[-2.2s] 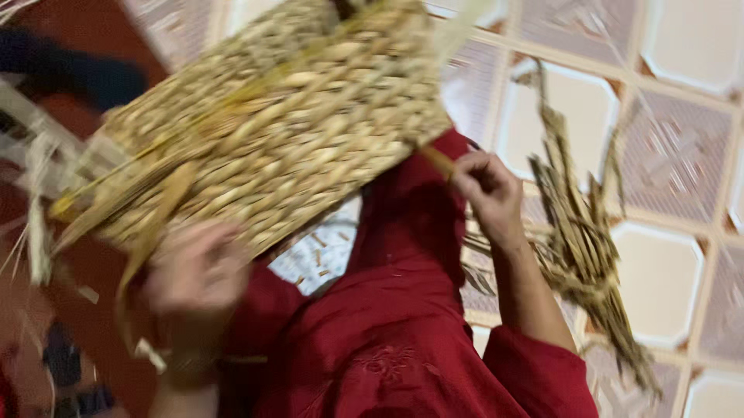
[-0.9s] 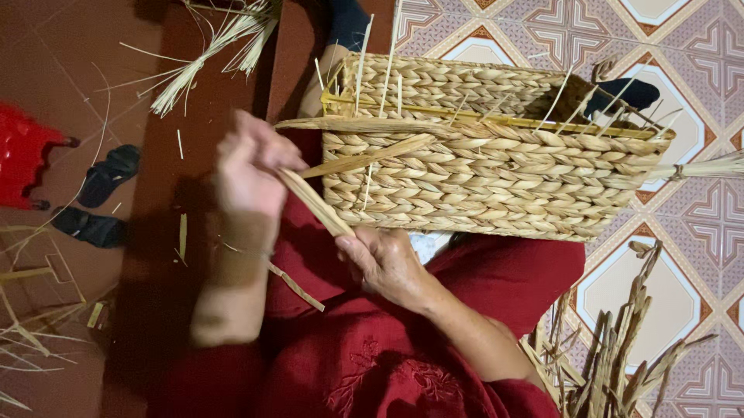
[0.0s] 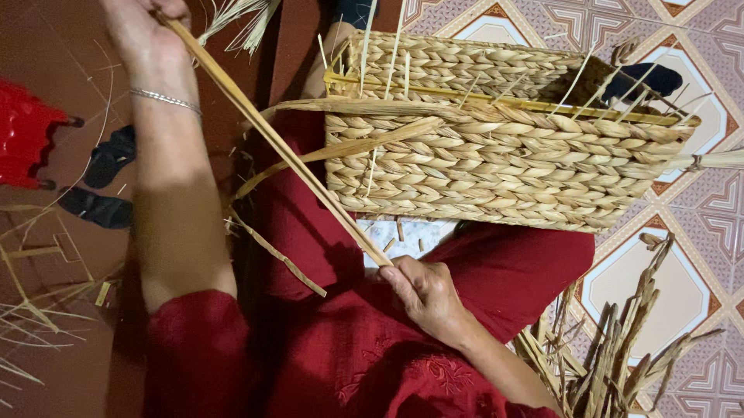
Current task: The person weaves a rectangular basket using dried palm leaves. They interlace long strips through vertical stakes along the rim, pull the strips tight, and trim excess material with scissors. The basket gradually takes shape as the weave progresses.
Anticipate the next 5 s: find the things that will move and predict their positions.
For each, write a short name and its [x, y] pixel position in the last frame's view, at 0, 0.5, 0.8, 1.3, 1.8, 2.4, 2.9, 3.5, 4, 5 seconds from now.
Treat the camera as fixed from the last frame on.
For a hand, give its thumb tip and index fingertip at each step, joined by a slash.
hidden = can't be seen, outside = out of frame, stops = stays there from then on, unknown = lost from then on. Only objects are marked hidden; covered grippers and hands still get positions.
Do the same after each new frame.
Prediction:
dried palm leaf strip: [277, 142] [240, 144] [144, 148] [220, 137] [262, 126] [248, 131] [229, 140] [237, 145] [260, 166] [191, 194]
long bent palm leaf strip: [273, 170] [273, 170] [273, 170] [273, 170] [273, 170] [273, 170] [214, 180] [262, 164] [239, 99] [194, 155]
right hand: [385, 271]/[387, 276] [422, 302]/[425, 311] [432, 260]/[434, 255] [447, 133]/[455, 110] [438, 135]/[439, 128] [437, 106]/[446, 106] [426, 108]/[424, 100] [425, 114]/[428, 106] [431, 111]/[434, 104] [410, 105]/[422, 110]

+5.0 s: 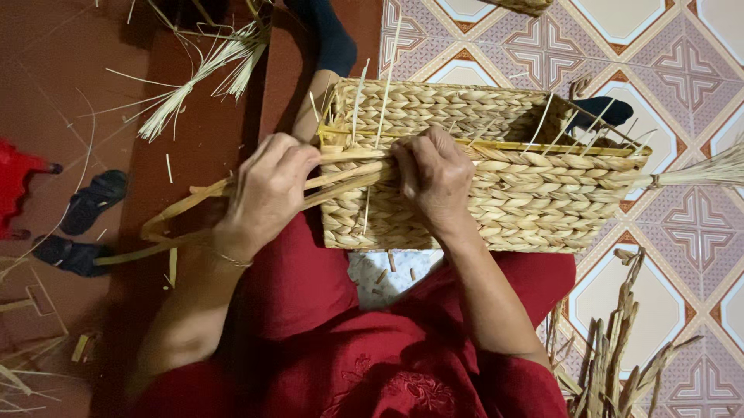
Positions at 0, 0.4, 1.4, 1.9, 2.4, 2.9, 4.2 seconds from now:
dried palm leaf strip: [192, 238] [294, 205] [222, 231] [222, 209] [205, 141] [279, 190] [301, 153]
long bent palm leaf strip: [192, 200] [179, 188] [202, 191] [223, 181] [335, 146] [365, 134] [300, 202]
short palm leaf strip: [337, 156] [323, 154] [357, 57] [404, 52] stops
left hand: [320, 159]/[316, 154] [307, 151]/[290, 147] [367, 169]/[361, 163] [317, 186]/[311, 179] [351, 158]/[349, 151] [380, 120]/[377, 110] [298, 154]/[283, 148]
right hand: [396, 144]/[407, 148] [392, 134]/[413, 124] [388, 139]/[402, 123] [395, 147]/[385, 132] [389, 145]/[392, 139] [395, 142]/[396, 136] [376, 125]/[390, 116]

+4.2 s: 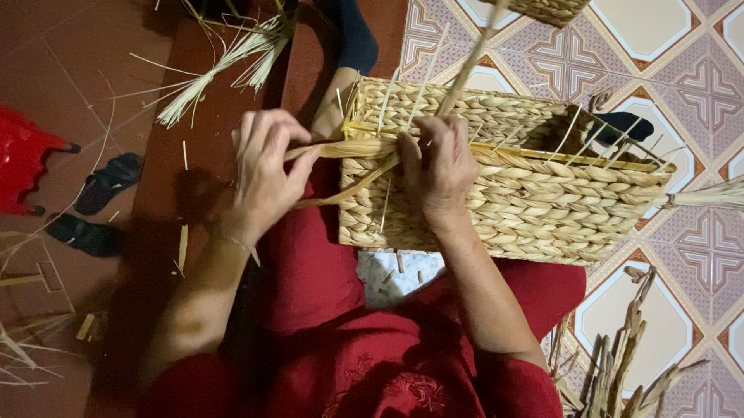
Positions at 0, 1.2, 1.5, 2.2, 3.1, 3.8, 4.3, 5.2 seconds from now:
dried palm leaf strip: [325, 151] [361, 147] [268, 198] [341, 172] [293, 189] [270, 235] [350, 203] [325, 187]
long bent palm leaf strip: [325, 200] [227, 174] [210, 176] [234, 174] [277, 166] [272, 164] [241, 184] [277, 245]
left hand: [321, 151]/[307, 144] [378, 126]/[373, 110] [362, 160]/[367, 152] [342, 147]/[334, 149] [261, 205]/[253, 204] [233, 210]/[242, 201] [361, 190]/[362, 171] [352, 135]/[362, 141]
right hand: [403, 128]/[418, 120] [402, 147]/[402, 136] [401, 139]/[399, 132] [384, 141]/[393, 138] [383, 168]/[366, 138] [374, 178]/[378, 162] [370, 180]/[377, 165] [359, 184]/[370, 157]

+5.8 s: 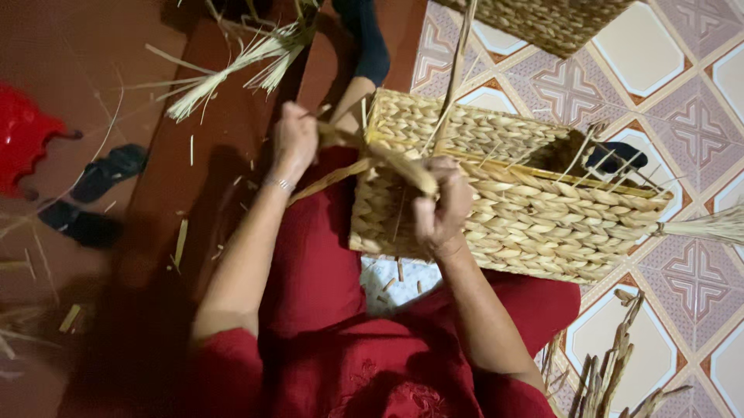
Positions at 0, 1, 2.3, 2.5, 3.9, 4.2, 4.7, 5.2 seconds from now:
rectangular woven basket: [507, 188] [507, 191] [504, 196] [500, 201] [479, 180] [482, 181] [495, 117] [507, 136]
dried palm leaf strip: [378, 153] [276, 125] [341, 156] [249, 181] [240, 153] [241, 144] outside [538, 64]
long bent palm leaf strip: [320, 186] [320, 186] [320, 186] [320, 186] [320, 186] [346, 154] [322, 99] [491, 265]
left hand: [308, 117]/[307, 113] [198, 96]/[187, 82] [341, 159]/[340, 146] [349, 200]/[342, 157] [345, 133]/[338, 128] [322, 141]/[316, 127] [346, 95]/[342, 85] [390, 144]/[383, 133]
right hand: [423, 190]/[428, 176] [498, 202]/[505, 201] [618, 223]/[647, 220] [619, 224]/[649, 221] [361, 144]/[368, 119] [362, 130]/[369, 117] [558, 33]/[584, 17] [668, 140]/[696, 131]

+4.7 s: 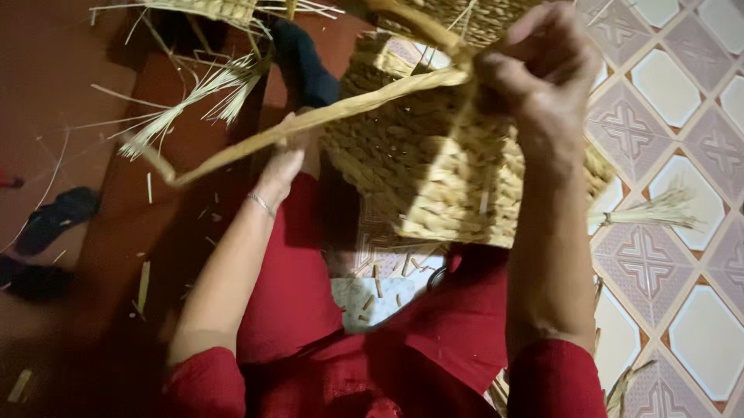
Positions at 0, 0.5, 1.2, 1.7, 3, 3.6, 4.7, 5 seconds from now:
rectangular woven basket: [453, 134] [466, 151] [488, 183] [475, 175] [483, 178] stops
dried palm leaf strip: [418, 23] [484, 85] [445, 171] [469, 106] [371, 187] [347, 187] [349, 204] [365, 215]
long bent palm leaf strip: [291, 128] [508, 282] [521, 317] [511, 307] [524, 316] [383, 241] [396, 198] [557, 346]
left hand: [312, 121]/[306, 112] [361, 165]/[352, 155] [449, 234]/[467, 211] [540, 190]/[553, 174] [451, 199]/[460, 189] [471, 191]/[480, 178] [516, 188]/[521, 181] [486, 210]/[497, 206]
right hand: [498, 60]/[516, 47] [598, 143]/[618, 134] [553, 197]/[571, 189] [551, 189]/[563, 193] [540, 184]/[574, 175] [535, 204]/[544, 186] [543, 184]/[554, 184] [538, 177]/[552, 179]

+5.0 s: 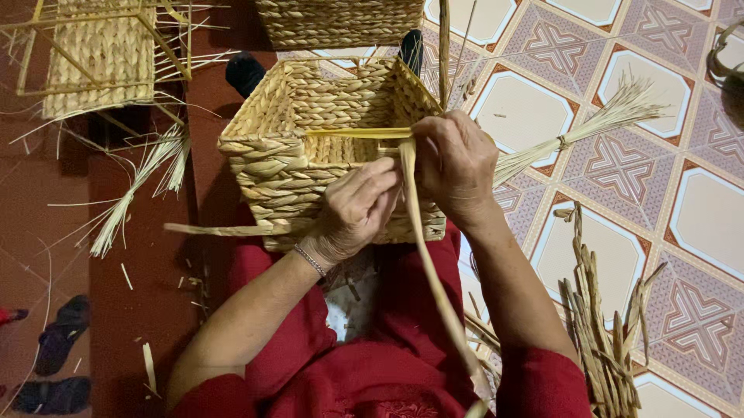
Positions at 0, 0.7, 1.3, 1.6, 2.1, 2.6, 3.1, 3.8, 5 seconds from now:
rectangular woven basket: [337, 151] [341, 151] [347, 146] [347, 146] [350, 149] [349, 148] [347, 150] [355, 150] [347, 153]
dried palm leaf strip: [273, 229] [352, 194] [355, 189] [353, 190] [293, 201] [369, 233] [384, 192] [388, 178] [324, 122]
long bent palm leaf strip: [439, 290] [237, 173] [253, 202] [247, 207] [281, 183] [281, 189] [282, 198] [300, 191] [292, 217]
left hand: [390, 180]/[395, 172] [346, 170]/[338, 144] [332, 166]/[343, 153] [341, 181]/[341, 151] [273, 198]/[266, 189] [366, 209]/[360, 204] [378, 199]/[387, 175] [394, 149]/[410, 142] [307, 96]/[306, 86]
right hand: [417, 130]/[423, 127] [407, 159]/[408, 146] [414, 187]/[410, 174] [395, 189]/[387, 156] [396, 184]/[387, 155] [382, 187]/[399, 179] [391, 191]/[398, 179] [377, 189]/[396, 175] [469, 158]/[489, 126]

